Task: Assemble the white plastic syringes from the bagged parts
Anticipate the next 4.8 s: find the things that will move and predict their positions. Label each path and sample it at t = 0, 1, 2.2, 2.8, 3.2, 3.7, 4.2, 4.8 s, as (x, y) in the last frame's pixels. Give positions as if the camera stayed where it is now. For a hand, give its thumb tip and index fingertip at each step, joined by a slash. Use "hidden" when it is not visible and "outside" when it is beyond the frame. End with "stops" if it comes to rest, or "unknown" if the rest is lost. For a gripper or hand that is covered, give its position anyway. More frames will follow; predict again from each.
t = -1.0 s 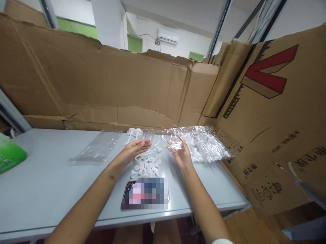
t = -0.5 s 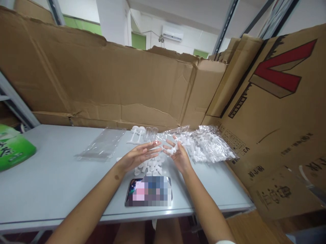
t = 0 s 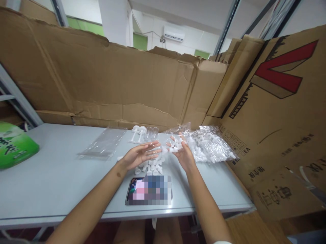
clear plastic bag: (174, 136) (170, 131) (178, 127) (176, 126) (161, 121) (168, 121) (174, 119) (190, 119)
handful of small white plastic caps: (173, 146) (166, 142) (162, 145) (160, 146) (157, 145) (156, 147) (153, 150) (145, 146)
left hand: (149, 146)/(158, 142) (146, 143)/(153, 135) (147, 141)/(154, 142) (147, 141)/(153, 143) (150, 143)/(154, 144) (149, 142)/(150, 144) (150, 143)/(154, 143) (151, 145)/(147, 143)
right hand: (182, 141)/(181, 132) (170, 150)/(173, 134) (176, 144)/(181, 132) (176, 143)/(179, 131) (162, 147)/(165, 135) (167, 142)/(167, 137) (168, 141)/(169, 136) (182, 140)/(183, 138)

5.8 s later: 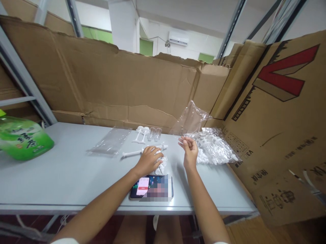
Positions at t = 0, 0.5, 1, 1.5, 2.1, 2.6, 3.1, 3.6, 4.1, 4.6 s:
clear plastic bag: (190, 120) (189, 120) (188, 120) (164, 127) (149, 118) (150, 118) stops
left hand: (163, 162)/(165, 159) (163, 162)/(162, 151) (161, 153)/(161, 146) (155, 145)/(155, 144) (145, 138)/(145, 137) stops
right hand: (186, 141)/(187, 139) (186, 141)/(186, 140) (187, 141)/(187, 138) (166, 153)/(164, 146) (154, 178)/(152, 157) (159, 176)/(157, 153) (162, 177)/(158, 154) (160, 179)/(156, 156) unknown

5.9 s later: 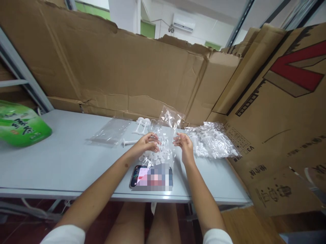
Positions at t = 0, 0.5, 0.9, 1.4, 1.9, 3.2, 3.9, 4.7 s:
clear plastic bag: (166, 132) (161, 169) (162, 165) (156, 172) (153, 172) (153, 171) (165, 132) (156, 126)
left hand: (158, 143)/(157, 139) (147, 129)/(148, 132) (146, 130)/(144, 133) (153, 133)/(150, 137) (154, 135)/(152, 137) (154, 135)/(153, 138) (150, 132)/(150, 129) (149, 132)/(151, 131)
right hand: (182, 135)/(178, 135) (166, 147)/(167, 148) (168, 142)/(171, 147) (174, 138)/(171, 141) (175, 137)/(175, 141) (174, 138)/(172, 141) (175, 138)/(174, 139) (165, 147)/(163, 141)

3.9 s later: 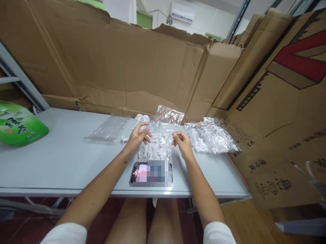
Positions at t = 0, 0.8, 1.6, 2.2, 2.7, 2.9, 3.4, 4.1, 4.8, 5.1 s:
clear plastic bag: (164, 129) (155, 123) (163, 130) (162, 131) (162, 131) (162, 133) (162, 132) (161, 134) stops
left hand: (149, 129)/(149, 126) (148, 128)/(150, 127) (156, 140)/(156, 137) (155, 135)/(150, 129) (154, 134)/(150, 128) (153, 135)/(154, 133) (151, 134)/(154, 128) (155, 135)/(154, 125) (155, 136)/(157, 129) (153, 137)/(158, 134)
right hand: (174, 134)/(174, 136) (165, 144)/(162, 138) (175, 135)/(175, 133) (176, 133)/(177, 128) (174, 134)/(175, 129) (174, 134)/(176, 129) (173, 135)/(170, 131) (171, 137)/(169, 131) (171, 137)/(171, 130) (173, 137)/(171, 130)

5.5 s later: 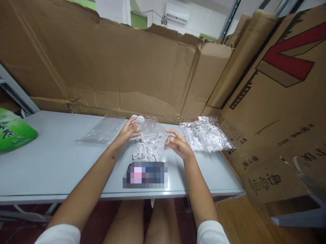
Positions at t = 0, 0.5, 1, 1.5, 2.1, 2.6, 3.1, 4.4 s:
clear plastic bag: (152, 134) (148, 148) (141, 141) (107, 125) (103, 129) (96, 125) (103, 129) (96, 130)
white plastic syringe: (147, 138) (147, 138) (147, 138) (147, 138) (147, 138) (147, 138) (147, 138) (136, 140)
left hand: (138, 123)/(137, 117) (128, 132)/(129, 127) (116, 134)/(116, 122) (90, 129)/(78, 117) (78, 131)/(75, 115) (89, 107)/(96, 99) (116, 140)/(116, 136) (132, 138)/(132, 133)
right hand: (171, 139)/(167, 132) (170, 147)/(163, 135) (164, 145)/(164, 135) (168, 137)/(166, 132) stops

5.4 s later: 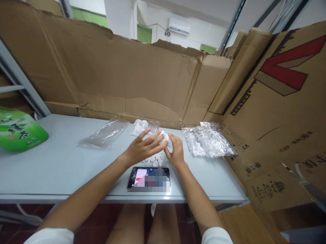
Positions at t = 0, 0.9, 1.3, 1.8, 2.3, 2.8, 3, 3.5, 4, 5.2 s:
left hand: (156, 146)/(168, 146) (155, 148)/(150, 154) (153, 142)/(152, 154) (157, 149)/(155, 145) (152, 141)/(152, 150) (156, 149)/(154, 149) (157, 148)/(154, 158) (156, 150)/(155, 144) (153, 145)/(154, 148) (155, 149)/(153, 145)
right hand: (165, 147)/(167, 134) (167, 142)/(168, 140) (167, 144)/(171, 137) (167, 141)/(168, 140) (161, 147)/(167, 140) (167, 142)/(170, 141) stops

